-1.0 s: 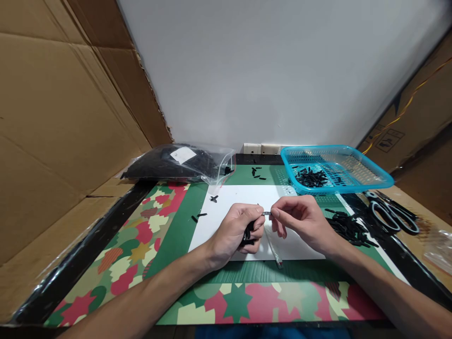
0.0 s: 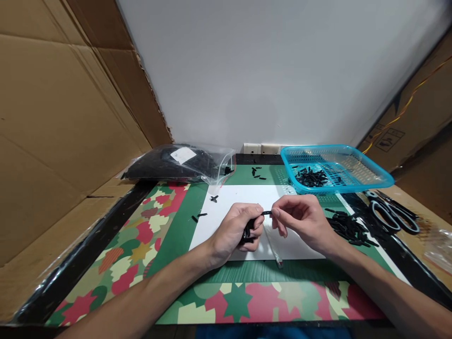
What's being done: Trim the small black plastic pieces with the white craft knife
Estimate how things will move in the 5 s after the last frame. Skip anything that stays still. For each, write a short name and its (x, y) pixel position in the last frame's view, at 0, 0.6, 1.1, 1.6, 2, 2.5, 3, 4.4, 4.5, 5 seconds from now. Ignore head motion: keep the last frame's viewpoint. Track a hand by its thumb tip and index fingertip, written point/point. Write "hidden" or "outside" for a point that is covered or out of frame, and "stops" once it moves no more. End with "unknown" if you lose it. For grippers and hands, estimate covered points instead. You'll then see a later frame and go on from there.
handful of small black plastic pieces: (247, 234) (236, 211) (232, 208) (236, 212) (248, 227) (244, 227) stops
small black plastic piece: (267, 213) (262, 221) (244, 249) (234, 264) stops
left hand: (266, 207)/(254, 227) (248, 195)/(241, 208) (242, 194)/(236, 203) (245, 200)/(240, 208) (261, 206)/(254, 219) (264, 204)/(254, 216) (263, 202)/(255, 221) stops
right hand: (269, 213)/(272, 221) (263, 220)/(268, 232) (254, 257)/(251, 258) (245, 268)/(238, 267) (255, 228)/(254, 229) (268, 215)/(263, 220) (272, 211)/(268, 215) (271, 210)/(270, 214) stops

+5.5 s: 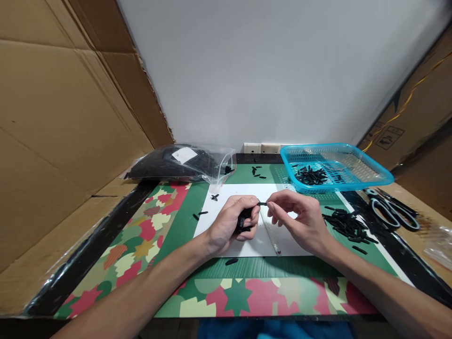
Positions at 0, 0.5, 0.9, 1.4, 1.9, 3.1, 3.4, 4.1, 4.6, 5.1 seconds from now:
right hand: (268, 205)/(268, 210) (267, 202)/(267, 210) (267, 203)/(267, 211) (267, 205)/(268, 216) (268, 202)/(268, 214) (266, 205)/(257, 201) (253, 212)/(256, 217) (264, 199)/(266, 207) (263, 204)/(262, 209) (266, 204)/(265, 207)

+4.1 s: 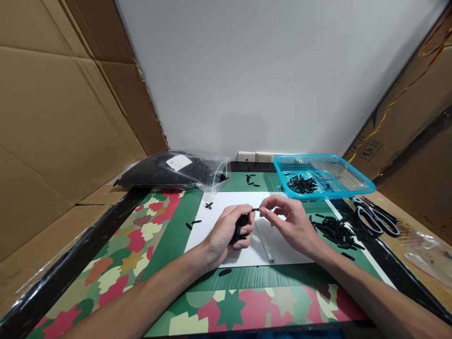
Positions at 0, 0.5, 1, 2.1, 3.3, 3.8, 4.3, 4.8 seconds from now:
small black plastic piece: (256, 209) (257, 213) (257, 212) (261, 214) (260, 214) (260, 216) stops
left hand: (254, 205)/(252, 221) (257, 208)/(251, 222) (255, 208)/(250, 223) (259, 207)/(252, 226) (262, 206)/(250, 224) (265, 208)/(252, 226) stops
right hand: (259, 207)/(261, 215) (258, 213)/(257, 218) (261, 213)/(260, 216) (264, 207)/(264, 221) (261, 216)/(261, 229) (262, 221)/(263, 233) stops

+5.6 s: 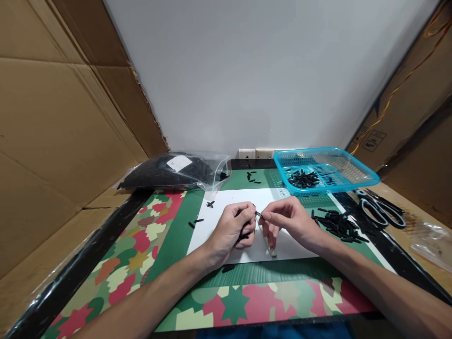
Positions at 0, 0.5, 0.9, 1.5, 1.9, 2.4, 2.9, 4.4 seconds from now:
left hand: (260, 205)/(250, 223) (257, 206)/(251, 223) (257, 205)/(249, 225) (256, 206)/(249, 226) (258, 205)/(249, 224) (256, 205)/(249, 223) (256, 204)/(250, 224) (249, 225)/(254, 229)
right hand: (261, 216)/(262, 230) (261, 214)/(262, 220) (261, 217)/(262, 218) (261, 216)/(260, 220) (262, 213)/(259, 218) (263, 212)/(258, 217) (263, 209)/(262, 217) (304, 175)/(301, 172)

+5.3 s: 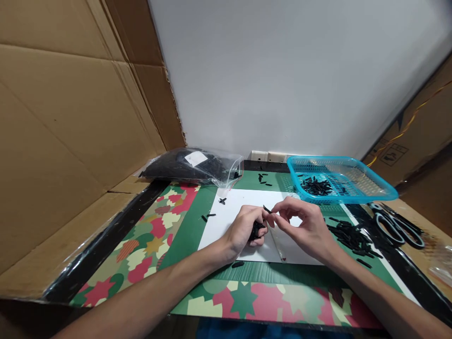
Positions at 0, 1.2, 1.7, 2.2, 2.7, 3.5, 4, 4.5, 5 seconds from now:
handful of small black plastic pieces: (256, 231) (256, 227) (255, 226) (256, 225) (256, 225) (256, 226) (253, 221) (252, 223) (253, 227)
small black plastic piece: (267, 210) (273, 207) (273, 207) (273, 208) (272, 208) (274, 209) (279, 200) hidden hidden
left hand: (266, 220)/(268, 222) (275, 205)/(267, 218) (271, 205)/(267, 216) (272, 205)/(267, 217) (272, 205)/(265, 217) (273, 206)/(266, 216) (260, 203)/(266, 216) (259, 219)/(266, 219) (264, 220)/(267, 219)
right hand: (273, 215)/(273, 220) (277, 209)/(275, 211) (276, 211)/(275, 210) (277, 210)/(275, 210) (276, 212)/(277, 214) (277, 212)/(278, 213) (284, 201)/(285, 207) (291, 198)/(290, 201) (269, 219)/(265, 223)

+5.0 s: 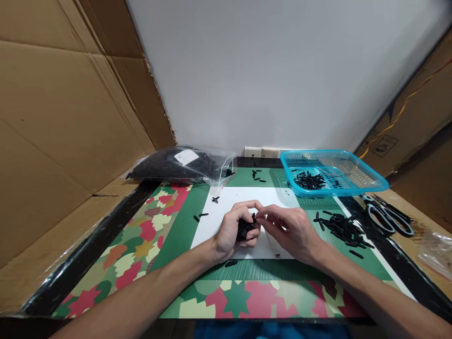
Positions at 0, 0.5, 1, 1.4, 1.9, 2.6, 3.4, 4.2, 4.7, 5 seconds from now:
left hand: (256, 219)/(259, 217) (260, 203)/(256, 221) (260, 206)/(255, 219) (261, 209)/(254, 221) (259, 211)/(255, 220) (258, 207)/(254, 219) (257, 206)/(253, 219) stops
right hand: (261, 218)/(257, 222) (266, 207)/(266, 209) (266, 214)/(267, 210) (266, 216)/(267, 213) (267, 217)/(269, 212) (266, 214)/(264, 199) (264, 213)/(262, 214) (267, 210)/(263, 211) (266, 209)/(264, 216) (267, 209)/(266, 218)

